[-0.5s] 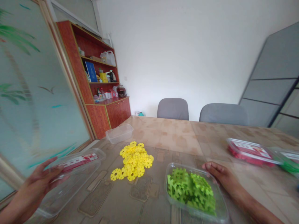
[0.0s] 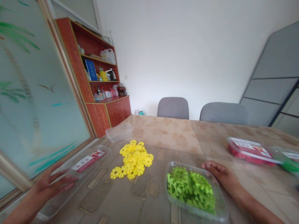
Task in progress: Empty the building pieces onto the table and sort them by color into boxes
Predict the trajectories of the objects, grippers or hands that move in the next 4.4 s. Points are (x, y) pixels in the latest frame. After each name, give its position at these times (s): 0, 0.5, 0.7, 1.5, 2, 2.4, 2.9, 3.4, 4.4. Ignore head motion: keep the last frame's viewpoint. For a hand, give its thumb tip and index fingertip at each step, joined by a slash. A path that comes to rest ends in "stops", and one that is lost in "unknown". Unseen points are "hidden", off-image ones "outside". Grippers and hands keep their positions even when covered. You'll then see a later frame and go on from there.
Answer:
clear plastic box: (194, 192) (194, 192) (194, 192) (184, 191) (146, 148) (117, 141) (120, 142) (124, 136) (160, 128)
bunch of lime green building pieces: (191, 189) (191, 189) (191, 189) (181, 190) (146, 146) (118, 144) (131, 150) (143, 157) (143, 157)
left hand: (66, 167)/(66, 163) (102, 171)/(104, 160) (145, 174)/(148, 168) (159, 176)/(165, 163) (132, 150)/(131, 138) (115, 148)/(109, 135) (120, 153)/(117, 136) (120, 153)/(119, 136) (156, 126)/(155, 127)
right hand: (204, 165)/(203, 170) (205, 167)/(206, 182) (202, 172)/(211, 185) (200, 167)/(201, 183) (197, 170)/(189, 177) (195, 170)/(190, 177) (195, 171)/(190, 179) (195, 172)/(189, 179) (194, 173)/(188, 181)

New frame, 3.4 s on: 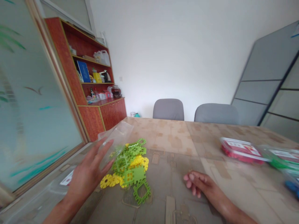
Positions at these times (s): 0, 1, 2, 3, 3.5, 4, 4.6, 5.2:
clear plastic box: (116, 141) (154, 131) (157, 129) stops
clear plastic lid with red cartoon label: outside outside outside outside (275, 180) (246, 175) (183, 187) (189, 189)
clear plastic box: outside outside outside outside (269, 189) (241, 185) (182, 196) (187, 199)
bunch of blue flower-shaped building pieces: outside outside outside outside (271, 192) (241, 187) (182, 199) (186, 202)
left hand: (112, 158)/(111, 141) (151, 129)/(150, 129) (165, 169)/(172, 161) (220, 208)/(239, 209) (205, 207)/(222, 205) (208, 203)/(202, 168) (164, 189)/(165, 165) (166, 192)/(167, 167)
right hand: (189, 174)/(184, 182) (189, 176)/(183, 184) (187, 176)/(183, 185) (266, 144)/(258, 147) unknown

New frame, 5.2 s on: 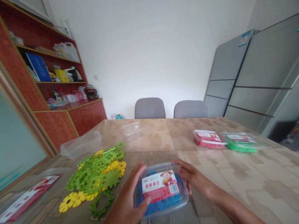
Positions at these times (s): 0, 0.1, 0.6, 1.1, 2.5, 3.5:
clear plastic lid with red cartoon label: (160, 186) (161, 187) (164, 192) (166, 191) (166, 196) (168, 205)
clear plastic box: (161, 195) (162, 195) (165, 201) (168, 202) (167, 206) (170, 213)
bunch of blue flower-shaped building pieces: (161, 198) (161, 199) (164, 205) (168, 207) (165, 210) (171, 216)
left hand: (143, 194)/(144, 168) (143, 195)/(144, 168) (143, 200)/(147, 170) (150, 191)/(154, 166) (169, 186)/(162, 175) (170, 192)/(163, 177)
right hand: (174, 169)/(169, 166) (175, 166)/(170, 167) (175, 166)/(174, 175) (173, 165)/(179, 176) (171, 171)/(171, 174) (171, 178)/(172, 177)

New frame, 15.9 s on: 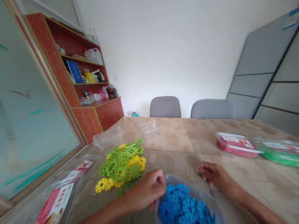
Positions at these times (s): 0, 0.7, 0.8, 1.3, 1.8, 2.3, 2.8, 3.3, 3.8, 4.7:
clear plastic box: (187, 204) (112, 137) (110, 138) (105, 135) (146, 132) (165, 139) (155, 133) (146, 130) (142, 129) (145, 130)
bunch of blue flower-shaped building pieces: (185, 207) (113, 140) (116, 145) (122, 155) stops
left hand: (168, 187)/(163, 188) (106, 142)/(99, 145) (107, 143)/(100, 145) (99, 145)/(92, 150) (143, 131)/(137, 132) (158, 135)/(154, 129) (152, 127)/(150, 125) (152, 132)/(151, 129) (146, 135)/(144, 132) (194, 178)/(201, 174)
right hand: (197, 170)/(199, 175) (198, 168)/(200, 175) (198, 168)/(200, 175) (198, 169)/(198, 174) (198, 169)/(198, 174) (198, 168)/(199, 176) (198, 167)/(198, 174) (198, 168)/(197, 174) (198, 168)/(198, 174) (245, 145)/(239, 144)

